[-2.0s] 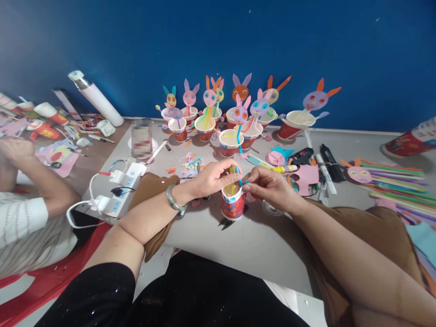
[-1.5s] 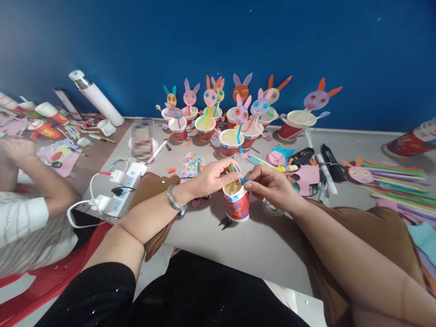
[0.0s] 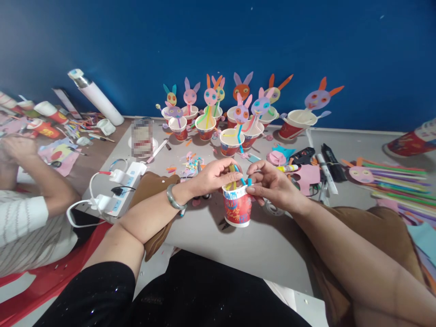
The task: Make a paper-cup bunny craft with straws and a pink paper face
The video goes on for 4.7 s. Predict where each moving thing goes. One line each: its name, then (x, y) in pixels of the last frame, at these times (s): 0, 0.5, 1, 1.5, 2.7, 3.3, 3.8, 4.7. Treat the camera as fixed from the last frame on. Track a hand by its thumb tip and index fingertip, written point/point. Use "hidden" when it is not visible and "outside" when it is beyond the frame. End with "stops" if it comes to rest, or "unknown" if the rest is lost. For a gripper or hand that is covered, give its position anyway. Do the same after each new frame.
red paper cup with yellow straws: (237, 205) (236, 200) (233, 200) (233, 201) (234, 201) (234, 201) (233, 201) (237, 196)
blue bendy straw: (243, 181) (244, 177) (240, 175) (241, 176) (240, 175) (240, 174) (240, 173) (242, 168)
left hand: (249, 178)/(239, 174) (248, 178)/(237, 173) (245, 200)/(243, 174) (241, 196)/(245, 175) (240, 193)/(244, 173) (241, 193)/(243, 172) (245, 193)/(243, 172) (240, 164)/(238, 169)
right hand: (246, 189)/(249, 173) (246, 184)/(247, 179) (242, 187)/(244, 183) (241, 187)/(247, 191) (242, 186)/(250, 193) (243, 185)/(250, 193) (243, 186)/(249, 194) (244, 180)/(245, 181)

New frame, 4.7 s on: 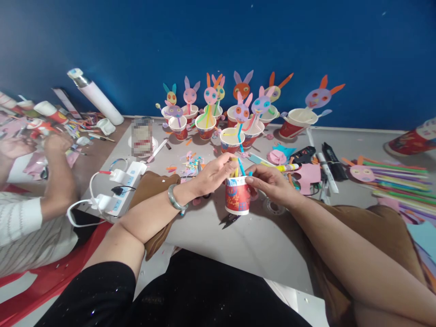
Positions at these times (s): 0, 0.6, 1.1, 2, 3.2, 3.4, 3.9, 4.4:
red paper cup with yellow straws: (237, 195) (237, 185) (246, 174) (245, 181) (240, 179) (240, 178) (234, 171) (233, 172)
blue bendy straw: (242, 167) (242, 166) (251, 173) (248, 178) (243, 172) (242, 168) (236, 161) (238, 161)
left hand: (240, 164)/(238, 168) (237, 165)/(233, 164) (244, 184)/(244, 172) (243, 178)/(241, 176) (246, 179)/(239, 176) (246, 179)/(239, 175) (237, 167)/(232, 166) (237, 168)/(234, 166)
right hand: (244, 179)/(245, 181) (248, 175)/(243, 167) (236, 189)/(244, 152) (237, 189)/(237, 169) (231, 190)/(231, 172) (231, 189)/(232, 170) (241, 179)/(241, 161) (246, 171)/(244, 168)

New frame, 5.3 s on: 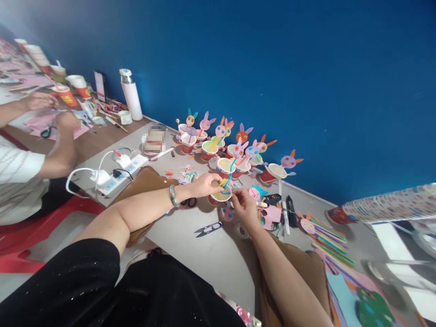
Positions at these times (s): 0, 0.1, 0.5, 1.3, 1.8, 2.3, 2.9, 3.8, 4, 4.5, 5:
red paper cup with yellow straws: (220, 194) (220, 195) (219, 194) (218, 194) (215, 201) (214, 204) stops
blue bendy straw: (226, 185) (226, 186) (226, 184) (227, 186) (221, 187) (217, 188) (217, 187) (216, 187) stops
left hand: (224, 189)/(222, 187) (224, 189)/(222, 187) (224, 188)/(222, 186) (224, 189)/(222, 187) (223, 200)/(225, 191) (219, 199)/(224, 197) (217, 197)/(222, 197) (219, 199)/(223, 199) (220, 200)/(222, 199) (220, 198)/(222, 197) (219, 197)/(221, 195)
right hand: (229, 193)/(230, 194) (229, 192)/(230, 194) (228, 192)/(228, 192) (226, 191)/(228, 195) (225, 194)/(228, 197) (222, 197)/(223, 201) (219, 196)/(222, 200) (221, 198)/(221, 200) (221, 198)/(222, 201) (222, 198)/(222, 201) (221, 195)/(223, 199)

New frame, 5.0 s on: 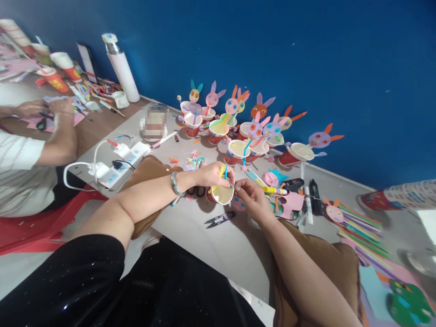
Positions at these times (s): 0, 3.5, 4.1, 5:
red paper cup with yellow straws: (221, 193) (230, 190) (231, 188) (239, 186)
blue bendy straw: (226, 173) (241, 183) (242, 179) (249, 178)
left hand: (231, 188)/(234, 185) (246, 166)/(240, 180) (245, 173)/(242, 183) (232, 168)/(234, 168)

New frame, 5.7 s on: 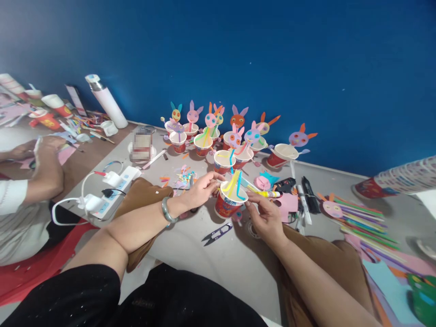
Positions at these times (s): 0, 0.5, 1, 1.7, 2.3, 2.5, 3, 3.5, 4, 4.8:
red paper cup with yellow straws: (230, 199) (229, 199) (222, 208) (221, 211) (220, 212) stops
blue bendy straw: (238, 186) (238, 190) (227, 192) (226, 193) (228, 196) (228, 195) (227, 195) (227, 199) (225, 202) (224, 202)
left hand: (222, 182)/(224, 182) (228, 187)/(232, 182) (231, 203)/(230, 199) (232, 205)/(225, 203) (231, 205)/(224, 203) (231, 205)/(223, 203) (233, 205)/(225, 203) (232, 194)/(232, 193) (234, 200)/(229, 197) (232, 199)/(227, 197)
right hand: (246, 201)/(243, 201) (243, 203)/(241, 204) (237, 208)/(234, 208) (236, 208)/(235, 208) (236, 210)/(236, 212) (235, 210)/(236, 212) (232, 211)/(235, 213) stops

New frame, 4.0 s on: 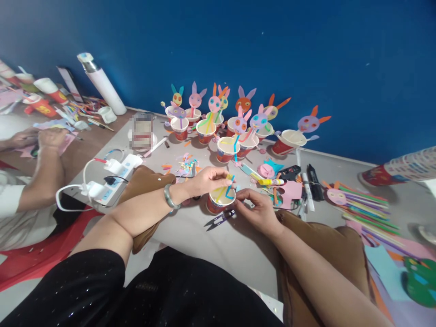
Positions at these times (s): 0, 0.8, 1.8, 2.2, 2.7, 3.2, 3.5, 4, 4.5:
dark purple thread snips: (220, 220) (220, 220) (220, 220) (220, 220) (219, 223) (236, 234) (273, 201) (264, 191) (248, 190)
left hand: (238, 186)/(233, 184) (236, 186)/(230, 184) (236, 192)/(232, 190) (236, 191)/(232, 191) (236, 190)/(231, 190) (237, 190)/(230, 190) (239, 191)/(232, 191) (239, 191)/(232, 192) (238, 193)/(233, 195)
right hand: (234, 199)/(235, 202) (234, 199)/(235, 201) (233, 202)/(234, 203) (231, 206)/(235, 208) (233, 223)/(224, 221) (242, 239)/(243, 240) (258, 212)/(267, 211) (253, 191)/(255, 194) (245, 193)/(247, 199)

